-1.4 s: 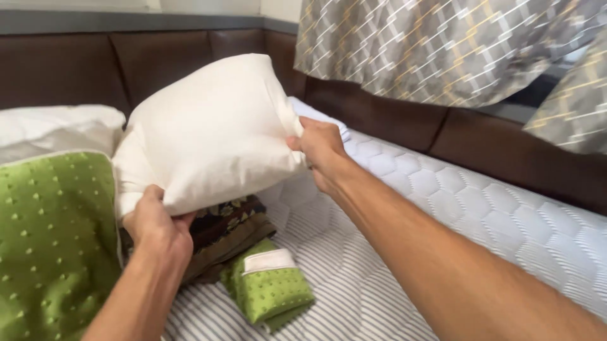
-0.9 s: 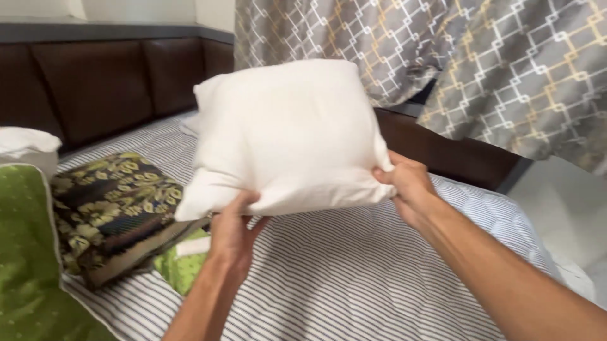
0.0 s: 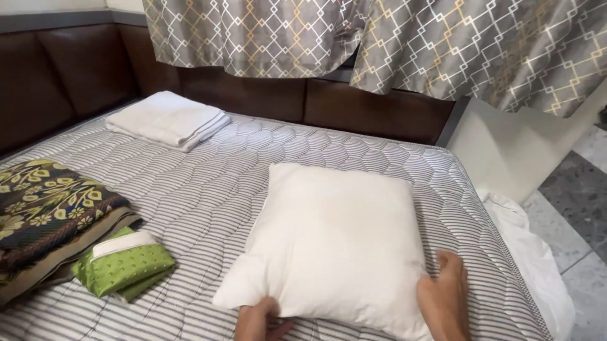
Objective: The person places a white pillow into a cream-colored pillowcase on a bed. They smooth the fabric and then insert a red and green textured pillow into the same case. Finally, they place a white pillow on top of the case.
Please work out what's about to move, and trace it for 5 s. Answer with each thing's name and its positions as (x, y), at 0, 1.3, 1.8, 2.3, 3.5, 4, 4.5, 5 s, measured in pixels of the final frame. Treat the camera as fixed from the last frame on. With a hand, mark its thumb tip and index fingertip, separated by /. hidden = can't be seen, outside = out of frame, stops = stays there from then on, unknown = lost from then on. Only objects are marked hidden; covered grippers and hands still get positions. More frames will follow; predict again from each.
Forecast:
green, red and cream satin pillowcase: (125, 263) (125, 263) (125, 263) (125, 263) (134, 268) (132, 270) (164, 238) (174, 260)
left hand: (271, 304)/(265, 292) (294, 258)/(266, 238) (271, 264)/(248, 250) (143, 249)/(118, 243) (89, 273)/(79, 277) (79, 278)/(90, 279) (103, 268)/(93, 280) (108, 262)/(131, 263)
right hand: (424, 281)/(434, 256) (368, 265)/(383, 237) (367, 258)/(380, 231) (233, 225)/(245, 191) (99, 317)/(125, 254) (101, 291)/(119, 258) (158, 234)/(160, 231) (182, 230)/(163, 244)

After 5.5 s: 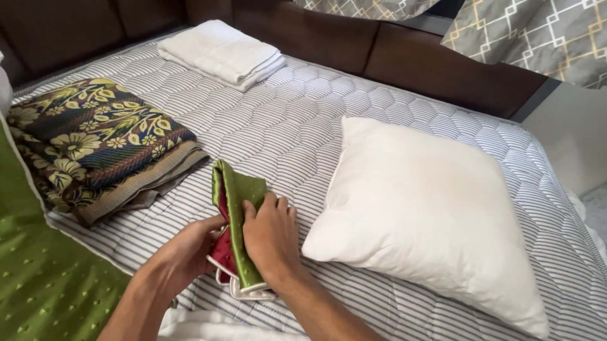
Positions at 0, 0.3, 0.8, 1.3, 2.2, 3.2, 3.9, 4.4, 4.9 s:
green, red and cream satin pillowcase: (237, 227) (238, 210) (227, 211) (217, 215) (253, 230) (249, 233) (256, 238) (256, 242) (254, 209)
left hand: (226, 218)/(242, 240) (222, 213)/(239, 235) (221, 224)/(238, 232) (216, 229)/(224, 227) (200, 225)/(192, 220) (194, 235)/(180, 220) (196, 239)/(185, 214) (206, 254)/(211, 200) (210, 174)/(209, 176)
right hand: (244, 202)/(267, 201) (217, 206)/(252, 210) (218, 222)/(233, 222) (217, 232)/(231, 220) (303, 209)/(301, 195) (311, 248)/(306, 228) (316, 246)/(300, 236) (307, 183)/(303, 182) (302, 127)/(303, 126)

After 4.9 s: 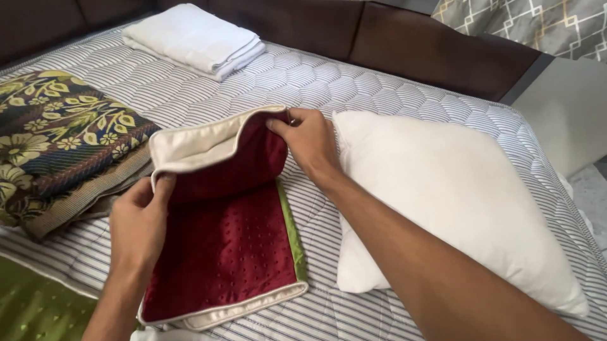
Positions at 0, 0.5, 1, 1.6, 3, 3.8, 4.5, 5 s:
green, red and cream satin pillowcase: (224, 218) (235, 216) (234, 223) (236, 226) (238, 222) (240, 233) (235, 237) (244, 232)
left hand: (171, 182)/(172, 183) (198, 218)/(157, 201) (188, 226)/(167, 229) (192, 229)/(176, 233) (191, 232)/(188, 243) (186, 203)/(223, 224) (165, 202)/(216, 210) (202, 208)/(238, 227)
right hand: (273, 123)/(274, 122) (269, 148)/(283, 117) (247, 225)/(256, 195) (256, 210)/(271, 174) (215, 266)/(239, 227) (230, 240)/(245, 217) (172, 191)/(208, 228) (224, 173)/(235, 172)

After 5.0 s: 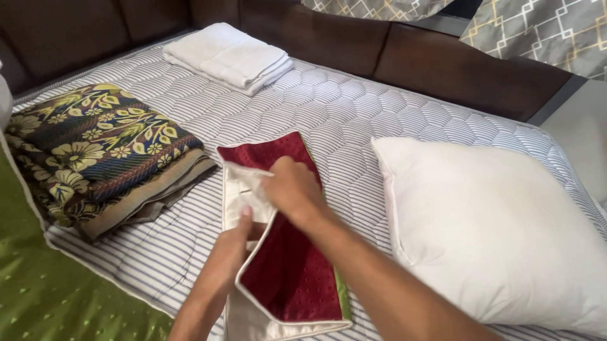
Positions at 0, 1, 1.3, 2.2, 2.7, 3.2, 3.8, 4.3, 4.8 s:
green, red and cream satin pillowcase: (280, 237) (290, 221) (299, 222) (306, 223) (315, 222) (315, 222) (325, 228) (310, 220) (314, 220)
left hand: (246, 211)/(274, 231) (239, 256)/(219, 259) (207, 245)/(199, 249) (201, 253)/(190, 242) (232, 258)/(205, 219) (231, 257)/(203, 242) (234, 256)/(211, 247) (221, 245)/(204, 237) (228, 224)/(235, 211)
right hand: (265, 180)/(274, 179) (363, 220)/(369, 171) (393, 244)/(380, 185) (371, 218)/(384, 192) (346, 229)/(354, 198) (371, 250)/(389, 222) (385, 246)/(401, 218) (311, 204)/(314, 174) (248, 222)/(235, 219)

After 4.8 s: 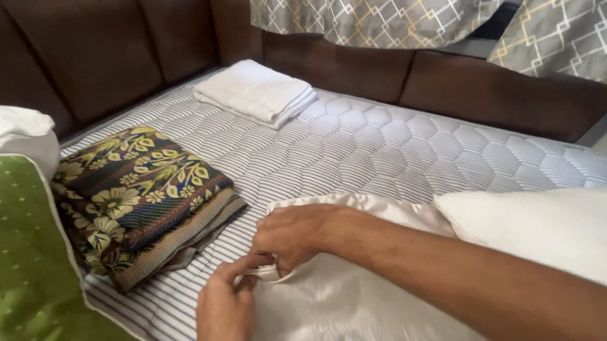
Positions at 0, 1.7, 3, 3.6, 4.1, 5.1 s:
green, red and cream satin pillowcase: (351, 275) (385, 292) (360, 321) (358, 308) (359, 315) (360, 302)
left hand: (256, 273)/(263, 258) (227, 255)/(233, 263) (305, 324)/(297, 292) (337, 340)/(332, 313) (343, 336)/(319, 297) (303, 278)/(267, 254)
right hand: (277, 274)/(264, 268) (483, 269)/(464, 277) outside/(412, 327) outside outside/(405, 321) (421, 289)/(426, 265)

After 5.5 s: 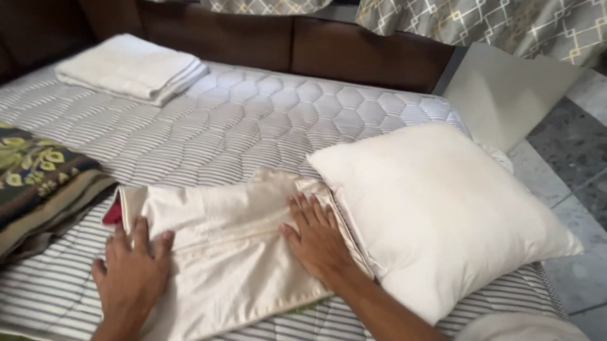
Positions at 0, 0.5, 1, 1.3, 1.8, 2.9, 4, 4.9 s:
white square pillow: (436, 213) (436, 213) (466, 211) (482, 216) (495, 215) hidden (288, 323) (301, 300)
green, red and cream satin pillowcase: (232, 251) (238, 237) (232, 233) (232, 233) (232, 233) (212, 232) (194, 245) (213, 230)
left hand: (169, 233)/(139, 216) (181, 226)/(153, 208) (229, 241)/(209, 211) (230, 240)/(211, 212) (231, 240)/(211, 212) (207, 231)/(209, 225) (229, 221)/(228, 214) (177, 246)/(183, 214)
right hand: (284, 224)/(295, 195) (291, 214)/(303, 188) (364, 186)/(365, 140) (398, 191)/(396, 149) (426, 195)/(429, 143) unknown

